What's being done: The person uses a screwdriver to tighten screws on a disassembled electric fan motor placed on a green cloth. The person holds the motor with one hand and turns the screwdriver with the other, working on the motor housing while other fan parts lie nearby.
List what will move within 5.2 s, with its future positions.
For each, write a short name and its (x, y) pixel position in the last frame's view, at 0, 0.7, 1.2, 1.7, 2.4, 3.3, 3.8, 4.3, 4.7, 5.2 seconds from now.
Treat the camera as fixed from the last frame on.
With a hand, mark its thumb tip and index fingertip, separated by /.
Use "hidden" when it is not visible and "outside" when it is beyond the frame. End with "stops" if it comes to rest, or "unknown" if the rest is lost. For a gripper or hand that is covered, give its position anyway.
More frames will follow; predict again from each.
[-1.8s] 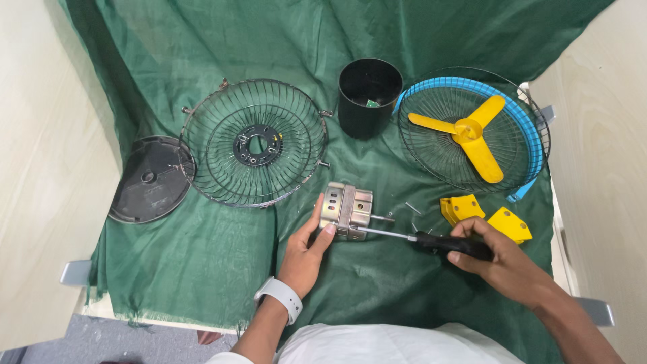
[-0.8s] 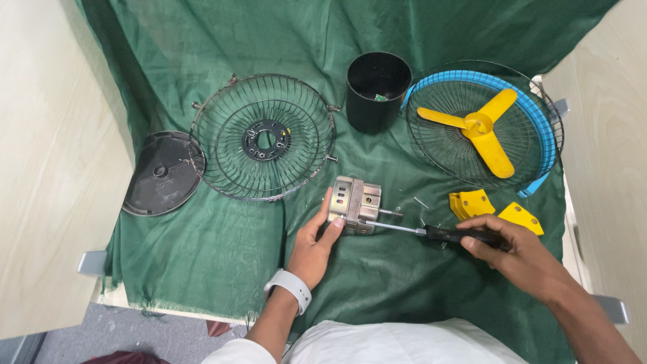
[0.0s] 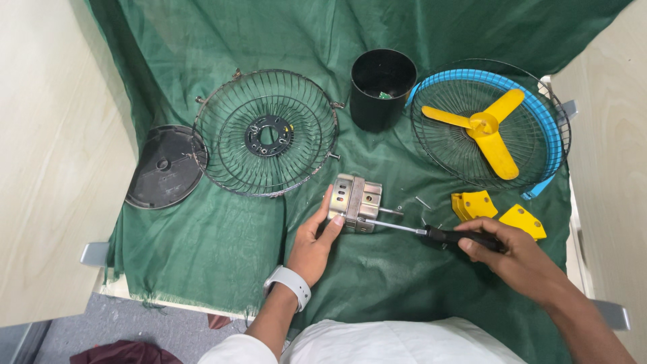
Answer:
right hand: (461, 245)/(457, 236) (459, 252)/(459, 238) (462, 253)/(465, 232) (461, 236)/(452, 231) (461, 238)/(452, 241) (453, 258)/(458, 240) (458, 254)/(463, 227) (460, 244)/(455, 240) (455, 258)/(463, 236) (459, 244)/(447, 236)

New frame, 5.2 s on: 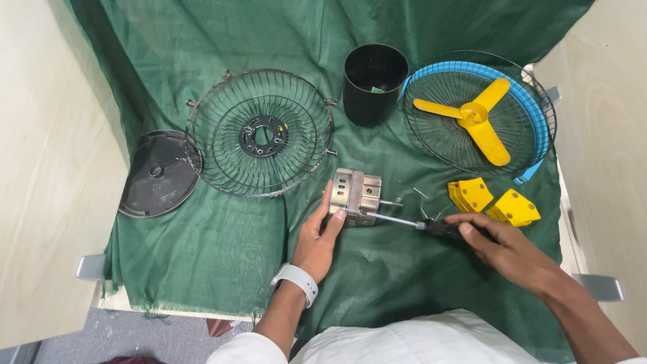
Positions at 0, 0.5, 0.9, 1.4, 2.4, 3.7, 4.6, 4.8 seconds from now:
right hand: (462, 232)/(449, 224) (457, 247)/(456, 234) (458, 233)/(448, 225) (459, 240)/(456, 231) (458, 232)/(448, 222) (452, 252)/(454, 237) (458, 243)/(452, 232) (454, 250)/(449, 227)

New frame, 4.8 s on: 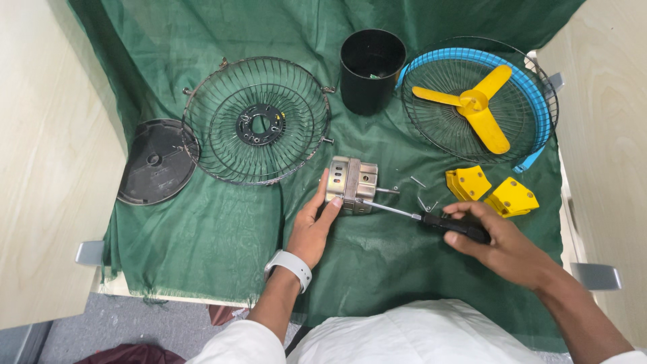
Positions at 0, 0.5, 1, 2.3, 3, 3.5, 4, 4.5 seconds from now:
right hand: (452, 239)/(447, 216) (452, 230)/(446, 220) (446, 244)/(446, 223) (445, 238)/(449, 219) (446, 236)/(451, 214) (454, 217)/(444, 209) (453, 224)/(448, 208) (445, 233)/(449, 212)

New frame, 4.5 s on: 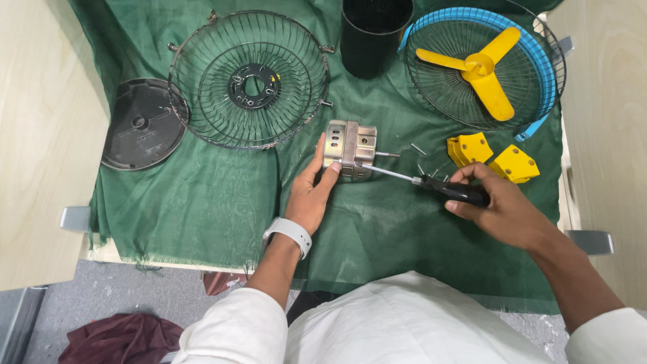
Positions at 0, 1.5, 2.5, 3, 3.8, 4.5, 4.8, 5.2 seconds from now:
right hand: (447, 206)/(451, 186) (451, 206)/(454, 184) (460, 184)/(449, 174) (454, 198)/(455, 177) (453, 193)/(455, 174) stops

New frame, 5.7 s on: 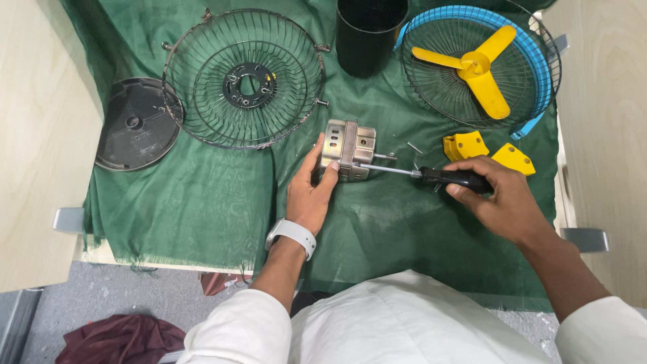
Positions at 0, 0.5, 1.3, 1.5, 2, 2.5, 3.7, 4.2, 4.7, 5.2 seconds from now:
black-handled screwdriver: (427, 175) (427, 176) (446, 173) (442, 169) (429, 182) (421, 186) stops
long silver screw: hidden hidden (419, 170) (419, 170) (419, 170) (419, 170) (414, 168) (438, 161) (429, 171) hidden
left hand: (334, 166)/(322, 134) (335, 166)/(322, 134) (338, 168)/(327, 139) (340, 167)/(326, 139) (343, 180)/(318, 148) (346, 187)/(307, 149) (349, 197)/(344, 174) (341, 195)/(338, 175) (333, 191)/(328, 169) (317, 158)/(304, 140)
right hand: (449, 193)/(449, 171) (448, 194)/(448, 171) (464, 195)/(471, 179) (455, 196)/(466, 180) (424, 206)/(436, 193) (419, 202)/(434, 195) (420, 178)/(419, 172) (440, 171)/(446, 158) (427, 173)/(429, 172) (424, 174)/(430, 175)

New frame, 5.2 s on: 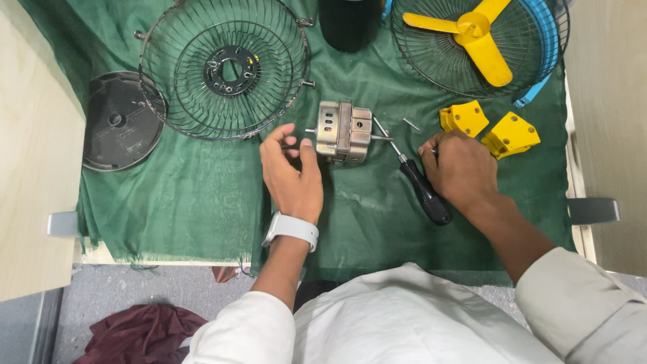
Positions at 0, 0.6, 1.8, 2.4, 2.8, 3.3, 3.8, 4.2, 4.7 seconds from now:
left hand: (307, 144)/(291, 126) (332, 104)/(320, 141) (331, 155)/(325, 121) (322, 146)/(309, 120) (352, 154)/(353, 138) (318, 149)/(315, 134) (323, 147)/(320, 131) (328, 152)/(325, 136) (321, 151)/(319, 136)
right hand: (422, 151)/(429, 152) (395, 125)/(386, 135) (407, 116)/(395, 122) (388, 131)/(384, 141) (362, 149)/(353, 161) (376, 146)/(364, 143) (372, 141)/(374, 134) (368, 142)/(372, 137) (366, 143)/(370, 134)

